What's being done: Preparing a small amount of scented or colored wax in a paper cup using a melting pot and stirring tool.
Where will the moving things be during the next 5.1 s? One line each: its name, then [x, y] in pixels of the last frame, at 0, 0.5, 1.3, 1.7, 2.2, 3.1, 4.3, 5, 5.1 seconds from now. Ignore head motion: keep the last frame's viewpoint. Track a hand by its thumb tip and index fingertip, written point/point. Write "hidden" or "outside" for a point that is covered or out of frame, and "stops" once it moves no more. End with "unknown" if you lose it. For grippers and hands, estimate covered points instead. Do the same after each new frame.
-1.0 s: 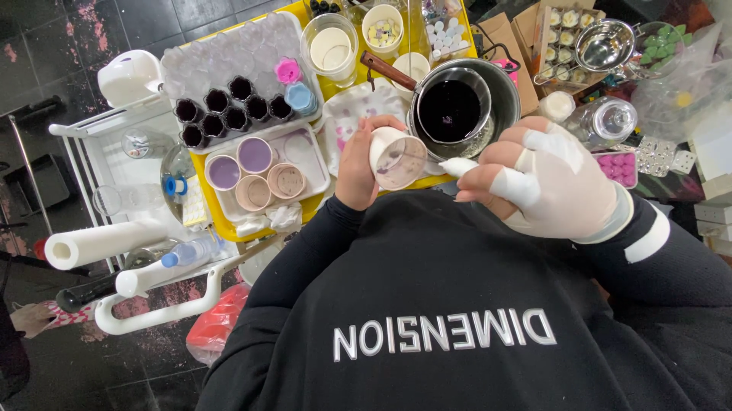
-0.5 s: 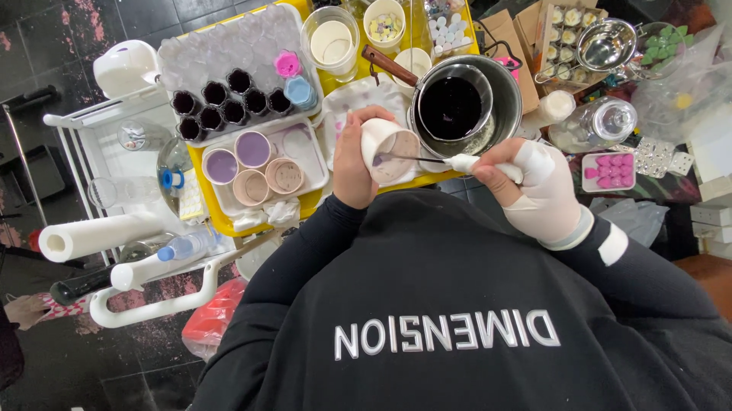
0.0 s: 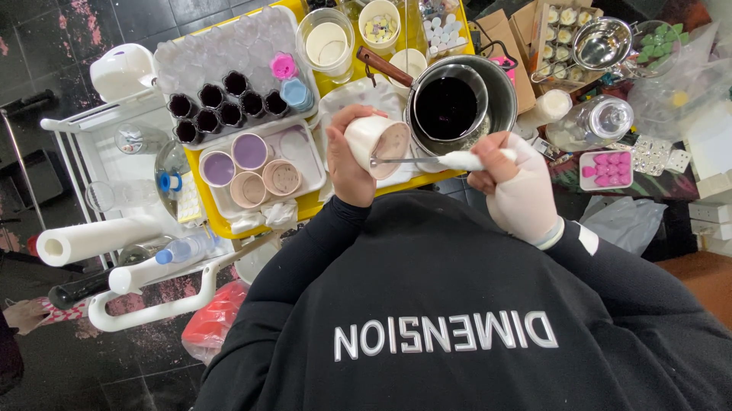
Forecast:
white paper cup with wax residue: [379, 146] [380, 145] [358, 148] [353, 140] [369, 160] [359, 163] [370, 160] [393, 146] [393, 146]
metal stirring spatula with white handle: [451, 160] [471, 161] [427, 158] [463, 136] [509, 105] [501, 113] [510, 143] [535, 120] [541, 119]
left hand: [327, 131]/[366, 112] [342, 133]/[361, 109] [317, 149]/[342, 129] [292, 140]/[332, 105] [331, 138]/[363, 122] [322, 132]/[369, 135] [332, 127]/[380, 133] [359, 131]/[380, 120] [360, 131]/[381, 120]
right hand: [488, 144]/[484, 153] [486, 181]/[502, 175] [451, 149]/[453, 152] [514, 117]/[510, 125] [529, 96]/[537, 98] [508, 133]/[519, 123] [516, 161]/[524, 157] [566, 110]/[571, 117] [569, 107]/[577, 114]

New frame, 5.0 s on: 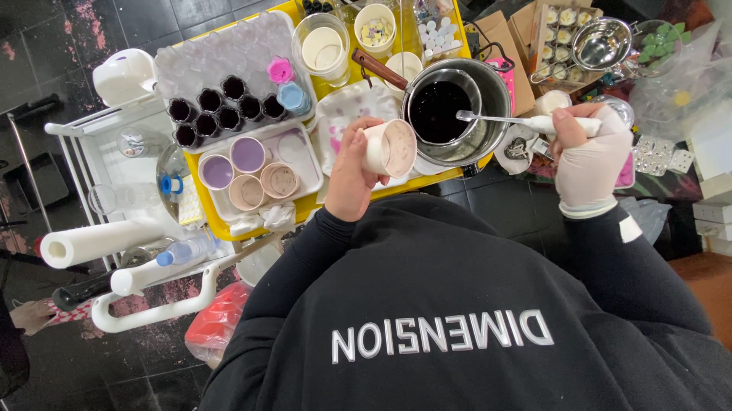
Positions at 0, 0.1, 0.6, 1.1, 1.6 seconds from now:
metal stirring spatula with white handle: [531, 122] [536, 120] [570, 98] [469, 175] [461, 175]
left hand: [356, 133]/[377, 122] [356, 134]/[377, 123] [350, 133]/[374, 119] [359, 126]/[395, 116] [353, 141]/[376, 118]
right hand: [561, 112]/[566, 119] [564, 109]/[572, 116] [615, 82]/[622, 91] [487, 205]/[505, 186] [501, 178]/[502, 175]

